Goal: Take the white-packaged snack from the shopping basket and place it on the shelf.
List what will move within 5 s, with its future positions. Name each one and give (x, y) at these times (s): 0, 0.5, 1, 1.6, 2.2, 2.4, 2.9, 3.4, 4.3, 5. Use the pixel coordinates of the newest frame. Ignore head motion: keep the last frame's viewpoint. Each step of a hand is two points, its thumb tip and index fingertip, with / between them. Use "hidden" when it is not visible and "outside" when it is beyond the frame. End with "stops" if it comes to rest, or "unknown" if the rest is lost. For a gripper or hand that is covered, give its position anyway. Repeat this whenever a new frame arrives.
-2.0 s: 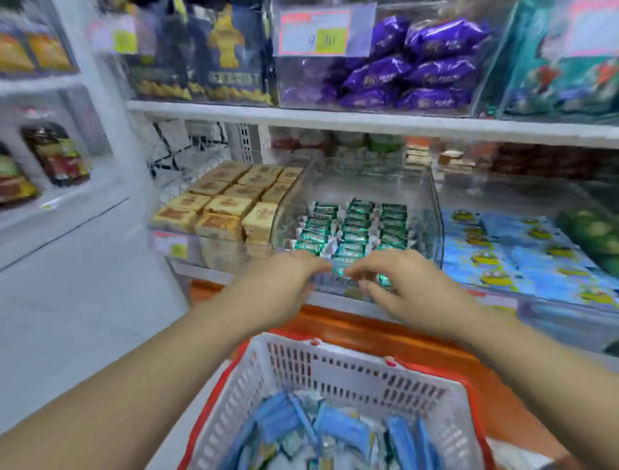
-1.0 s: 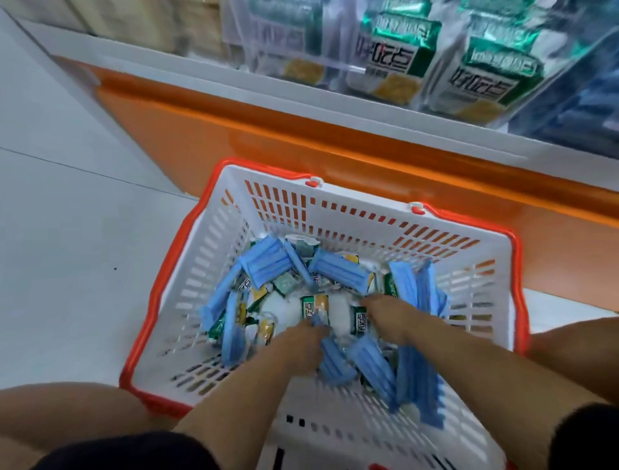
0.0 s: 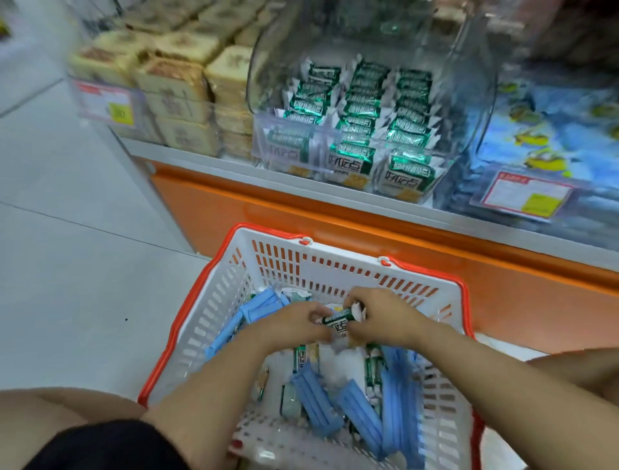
white and green snack packet: (341, 323) (344, 150) outside (335, 25) (322, 52) (327, 55) (322, 55) (327, 60) stops
white and green snack packet: (306, 357) (306, 357) (306, 357) (306, 357) (306, 357) (306, 357) (306, 357) (306, 357) (306, 357) (316, 343)
left hand: (337, 334)/(336, 315) (324, 167)/(332, 133) (287, 23)/(302, 8) outside outside outside (280, 1)/outside (294, 94)/(316, 98) (306, 356)/(300, 358) (316, 361)/(307, 347)
right hand: (348, 328)/(347, 315) (351, 165)/(361, 135) outside (346, 35)/(343, 23) (321, 55)/(335, 53) (315, 65)/(332, 52) (326, 46)/(327, 54) (344, 122)/(327, 118) (347, 375)/(345, 365) (349, 366)/(347, 354)

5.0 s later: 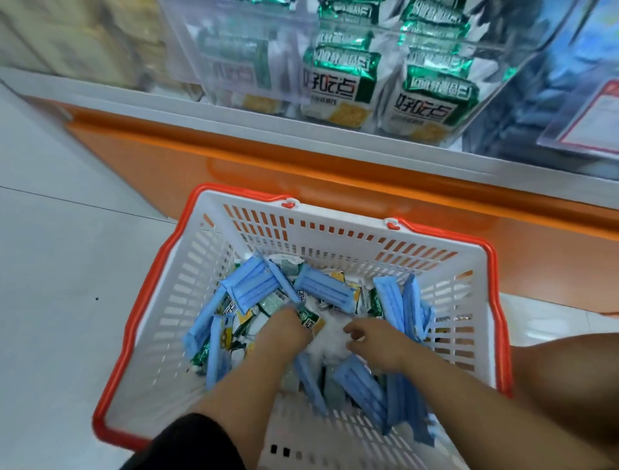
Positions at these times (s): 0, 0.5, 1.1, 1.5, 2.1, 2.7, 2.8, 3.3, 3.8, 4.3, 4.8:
white and green snack packet: (309, 319) (320, 297) outside outside outside outside outside outside outside outside outside
left hand: (309, 337)/(300, 321) (292, 305)/(301, 279) outside outside outside outside outside outside outside outside outside
right hand: (346, 343)/(344, 328) (304, 315)/(314, 265) outside outside outside outside outside outside outside outside outside

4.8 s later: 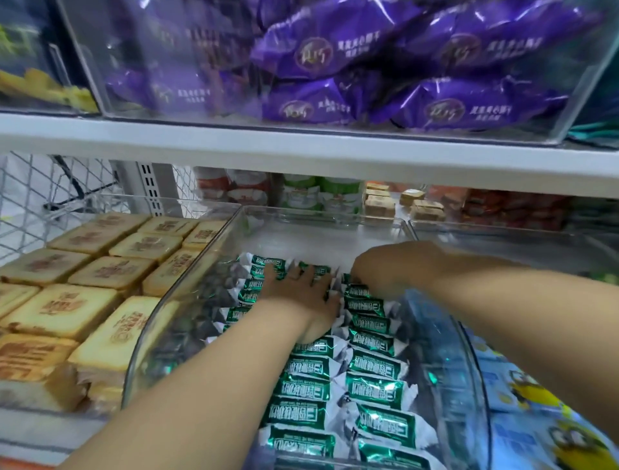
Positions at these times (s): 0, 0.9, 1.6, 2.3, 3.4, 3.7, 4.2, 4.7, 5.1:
white and green snack packet: hidden outside outside outside hidden hidden outside (366, 253) (361, 245)
left hand: (337, 293)/(329, 269) outside outside outside outside outside (355, 452)/(340, 363) (331, 283)/(336, 264) (357, 275)/(355, 271)
right hand: (390, 285)/(385, 290) outside outside outside outside outside outside/(378, 389) (382, 251)/(368, 233) (377, 234)/(371, 229)

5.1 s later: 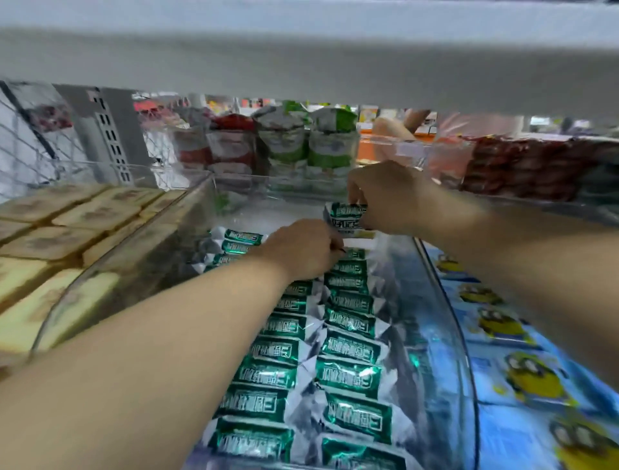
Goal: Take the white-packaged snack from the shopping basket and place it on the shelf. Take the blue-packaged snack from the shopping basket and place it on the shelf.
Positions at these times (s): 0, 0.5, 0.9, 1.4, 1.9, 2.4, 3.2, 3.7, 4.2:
white and green snack packet: (347, 219) (353, 220) (350, 230) (349, 244) (343, 250) (341, 251) (356, 250) stops
left hand: (343, 253)/(342, 249) (343, 260)/(343, 260) (339, 256)/(345, 252) (322, 253)/(333, 232) (334, 266)/(335, 240) (341, 281)/(348, 255) outside/(339, 417) outside outside
right hand: (366, 208)/(360, 203) (370, 214)/(359, 201) (368, 219)/(359, 214) (371, 228)/(377, 242) (370, 244)/(368, 256) (367, 248)/(355, 259) outside outside outside

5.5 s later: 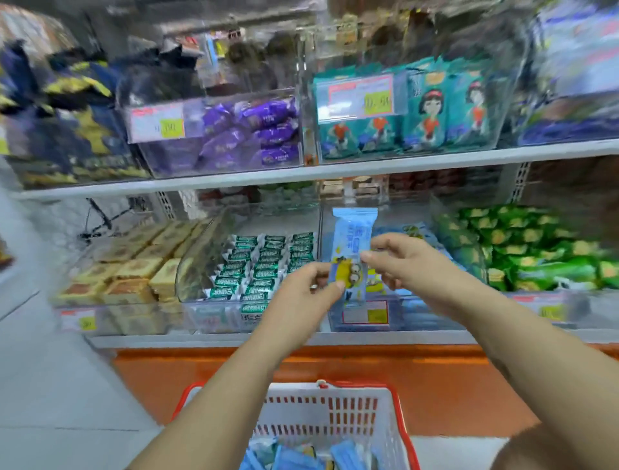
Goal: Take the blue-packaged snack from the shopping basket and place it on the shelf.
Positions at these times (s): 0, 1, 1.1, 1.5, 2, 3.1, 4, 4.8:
blue Minion snack packet: (350, 252) (358, 211) (347, 210) (342, 235) (349, 233) (355, 233) stops
blue Minion snack packet: (348, 455) (348, 455) (348, 455) (348, 455) (348, 455) (348, 455) (343, 453) (305, 331)
left hand: (341, 283)/(346, 274) (330, 243)/(333, 228) (332, 245)/(336, 228) (328, 244)/(333, 232) (328, 246)/(334, 232) (282, 417)/(292, 406) outside (308, 338)/(318, 335)
right hand: (358, 258)/(363, 259) (372, 222)/(362, 197) (358, 218)/(351, 192) (358, 242)/(343, 227) (337, 246)/(332, 243) (343, 449)/(338, 447) outside/(345, 463) (318, 337)/(318, 330)

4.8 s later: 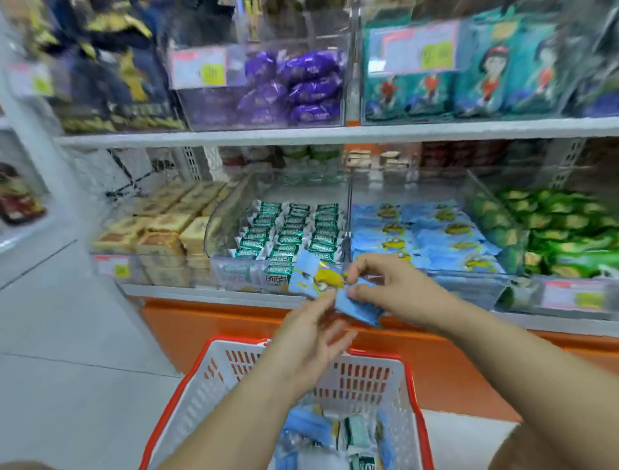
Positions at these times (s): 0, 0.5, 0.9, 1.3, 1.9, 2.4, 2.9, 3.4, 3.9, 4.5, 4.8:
blue Minion snack packet: (335, 289) (418, 261) (446, 214) (437, 186) (445, 197) (439, 194) stops
blue Minion snack packet: outside outside outside outside outside outside outside outside outside (330, 365) (356, 341)
left hand: (336, 297)/(346, 295) (419, 252)/(412, 237) (440, 231)/(436, 203) (425, 196)/(427, 188) (440, 200)/(437, 209) (424, 220)/(432, 219) (323, 394)/(332, 390) outside outside (323, 388)/(331, 362) (340, 348)/(356, 314)
right hand: (347, 296)/(349, 288) (437, 236)/(432, 233) (465, 215)/(461, 209) (495, 190)/(492, 181) (488, 195)/(486, 186) (449, 213)/(446, 204) (374, 347)/(371, 339) (378, 372)/(379, 361) (378, 381)/(378, 367) (346, 352)/(345, 334) (356, 311)/(353, 303)

